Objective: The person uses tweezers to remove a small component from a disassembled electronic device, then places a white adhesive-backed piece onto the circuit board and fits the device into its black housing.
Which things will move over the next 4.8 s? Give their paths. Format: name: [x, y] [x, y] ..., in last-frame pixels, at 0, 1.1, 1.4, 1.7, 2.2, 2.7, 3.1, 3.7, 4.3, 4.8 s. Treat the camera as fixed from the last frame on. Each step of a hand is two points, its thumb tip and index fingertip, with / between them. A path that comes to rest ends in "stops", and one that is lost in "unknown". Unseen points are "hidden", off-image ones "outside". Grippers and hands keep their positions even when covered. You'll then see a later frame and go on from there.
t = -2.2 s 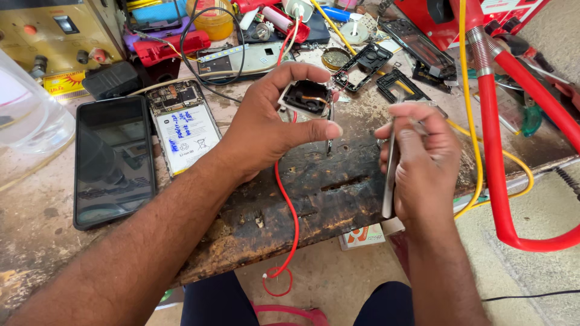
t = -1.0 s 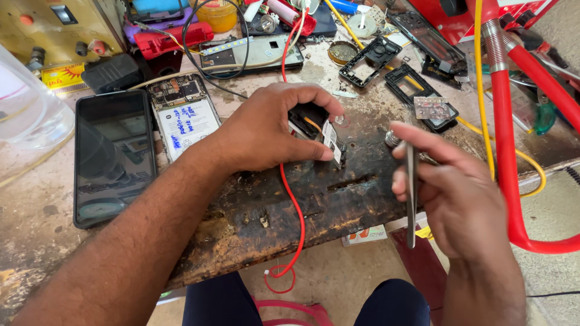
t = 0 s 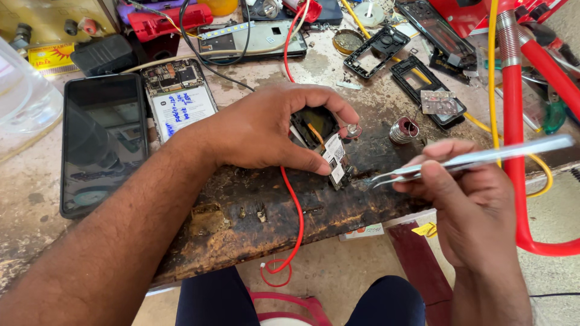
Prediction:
metal tweezers: [476, 159] [428, 115] [458, 127] [447, 136] [425, 119] [426, 108] [421, 106] stops
keypad phone circuit board with screen: [326, 148] [322, 149] [321, 148] [321, 146] [318, 134] stops
left hand: [323, 175]/[352, 125] [319, 174]/[346, 123] [318, 173]/[345, 123] [321, 171]/[347, 119] [321, 158]/[340, 104] stops
right hand: [429, 164]/[430, 151] [394, 138]/[414, 112] [418, 152]/[429, 121] [413, 156]/[420, 134] [383, 137]/[396, 116] [384, 141]/[394, 114] [380, 142]/[390, 114] [381, 141]/[389, 109] [383, 139]/[400, 110] [381, 140]/[394, 115]

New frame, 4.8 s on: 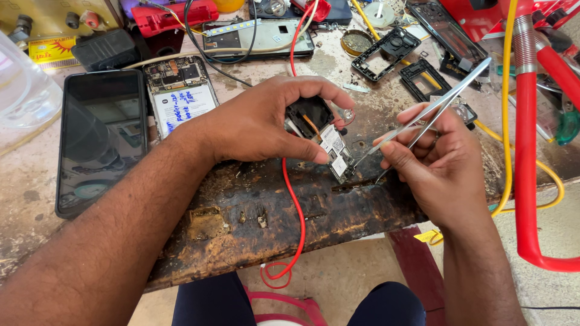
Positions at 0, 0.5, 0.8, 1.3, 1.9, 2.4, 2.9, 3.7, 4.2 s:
metal tweezers: [429, 113] [430, 114] [426, 114] [426, 113] [427, 112] [425, 111] [429, 114] [425, 115] [409, 103]
keypad phone circuit board with screen: [324, 140] [324, 140] [324, 139] [324, 139] [324, 139] [323, 138] [324, 140] [324, 139] [318, 103]
left hand: [323, 166]/[351, 108] [324, 165]/[349, 109] [324, 164]/[350, 109] [325, 164]/[351, 105] [322, 163]/[350, 105] [320, 163]/[345, 107] [321, 164]/[348, 105] [322, 163]/[348, 104] [327, 117]/[330, 81]
right hand: [387, 145]/[402, 120] [390, 143]/[405, 116] [389, 145]/[402, 119] [385, 145]/[400, 119] [386, 146]/[402, 119] [388, 143]/[401, 118] [389, 145]/[404, 120] [387, 145]/[401, 119] [392, 141]/[422, 87]

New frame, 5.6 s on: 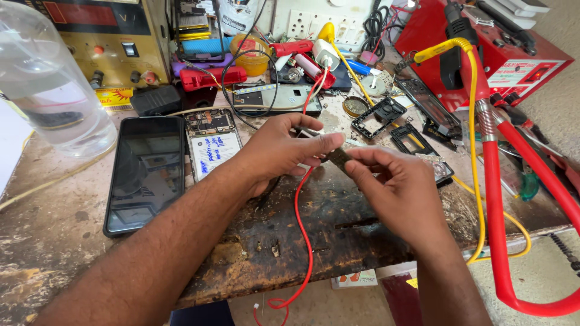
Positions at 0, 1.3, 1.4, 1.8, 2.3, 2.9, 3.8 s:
metal tweezers: hidden hidden hidden hidden [404, 186] [370, 149] [374, 119]
keypad phone circuit board with screen: [326, 147] [345, 171] [347, 172] [353, 181] [366, 163] [338, 188] [346, 187]
left hand: [337, 140]/[322, 133] [338, 197]/[344, 151] [341, 200]/[345, 152] [345, 211]/[347, 163] [362, 155]/[380, 163] [340, 192]/[339, 174] [331, 215]/[356, 141]
right hand: [351, 169]/[351, 156] [385, 173]/[377, 174] [390, 170]/[378, 159] [360, 206]/[387, 148] [409, 180]/[417, 161] [379, 175]/[384, 169] [366, 203]/[374, 168]

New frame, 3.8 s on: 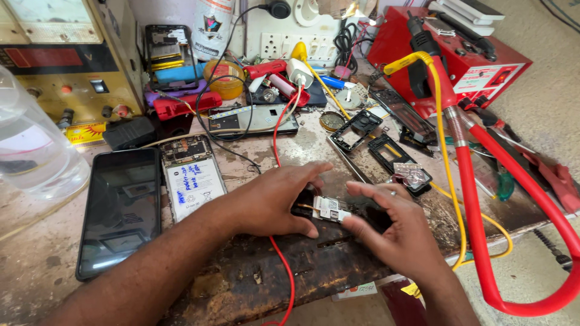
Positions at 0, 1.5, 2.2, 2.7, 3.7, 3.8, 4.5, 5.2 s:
left hand: [314, 238]/[332, 161] [307, 176]/[310, 174] [297, 225]/[310, 149] [293, 214]/[321, 145] [297, 191]/[317, 143] [295, 198]/[314, 153] [302, 190]/[318, 152] [306, 175]/[315, 151]
right hand: [347, 222]/[351, 187] [352, 188]/[350, 178] [317, 191]/[317, 162] [329, 186]/[323, 181] [311, 206]/[317, 179] [316, 208]/[318, 182] [327, 193]/[308, 187] [328, 181]/[323, 165]

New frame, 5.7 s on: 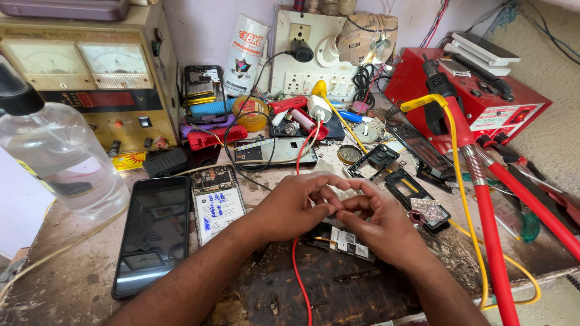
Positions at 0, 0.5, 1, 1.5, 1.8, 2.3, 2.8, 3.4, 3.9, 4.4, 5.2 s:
keypad phone circuit board with screen: [339, 241] [340, 242] [339, 241] [347, 247] [347, 247] [347, 247] [347, 247] [347, 247] [347, 247] [347, 247] [349, 188]
white adhesive keypad dome sheet: [427, 211] [427, 211] [427, 211] [427, 211] [427, 211] [427, 211] [427, 211] [427, 211] [427, 211] [427, 211] [425, 190]
small round speaker: [333, 212] [340, 210] [321, 226] [321, 226] [321, 226] [321, 226] [321, 226] [321, 226] [321, 226] [321, 226] hidden
left hand: [332, 209]/[350, 188] [314, 258]/[314, 221] [314, 260]/[314, 215] [299, 198]/[307, 182] [328, 183]/[334, 168] [433, 242]/[426, 198] [400, 218]/[385, 214] [315, 208]/[313, 201] [307, 220]/[315, 199] [326, 227]/[329, 164] [335, 222]/[337, 165]
right hand: [338, 214]/[335, 186] [346, 211]/[344, 190] [338, 215]/[336, 199] [360, 212]/[353, 201] [394, 225]/[393, 213] [357, 198]/[361, 174] [380, 195]/[385, 174] [393, 245]/[394, 235] unknown

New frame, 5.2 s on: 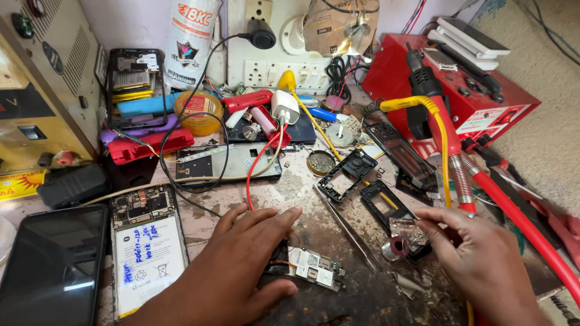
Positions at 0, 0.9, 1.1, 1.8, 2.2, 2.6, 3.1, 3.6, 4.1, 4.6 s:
keypad phone circuit board with screen: [306, 267] [315, 269] [322, 270] [333, 254] [326, 267] [324, 294] [329, 284] [336, 287] [329, 291] [331, 289]
white adhesive keypad dome sheet: [410, 232] [411, 226] [371, 239] [375, 177] [359, 215] [393, 250] [391, 255] [356, 272] [345, 268] [343, 258]
left hand: [294, 289]/[296, 210] [293, 264]/[301, 254] [297, 277]/[303, 266] [320, 294]/[323, 209] [291, 267]/[305, 254] outside/[307, 277] [315, 307]/[330, 242] [337, 291]/[336, 260] [320, 272]/[326, 270] [320, 239]/[322, 217]
right hand: [425, 228]/[424, 211] [436, 237]/[440, 226] [393, 260]/[394, 253] [374, 250]/[374, 203] [357, 277]/[355, 232] [384, 311]/[388, 268] [407, 282]/[413, 249] [374, 279]/[379, 255] [362, 267]/[370, 270] [360, 261]/[367, 266]

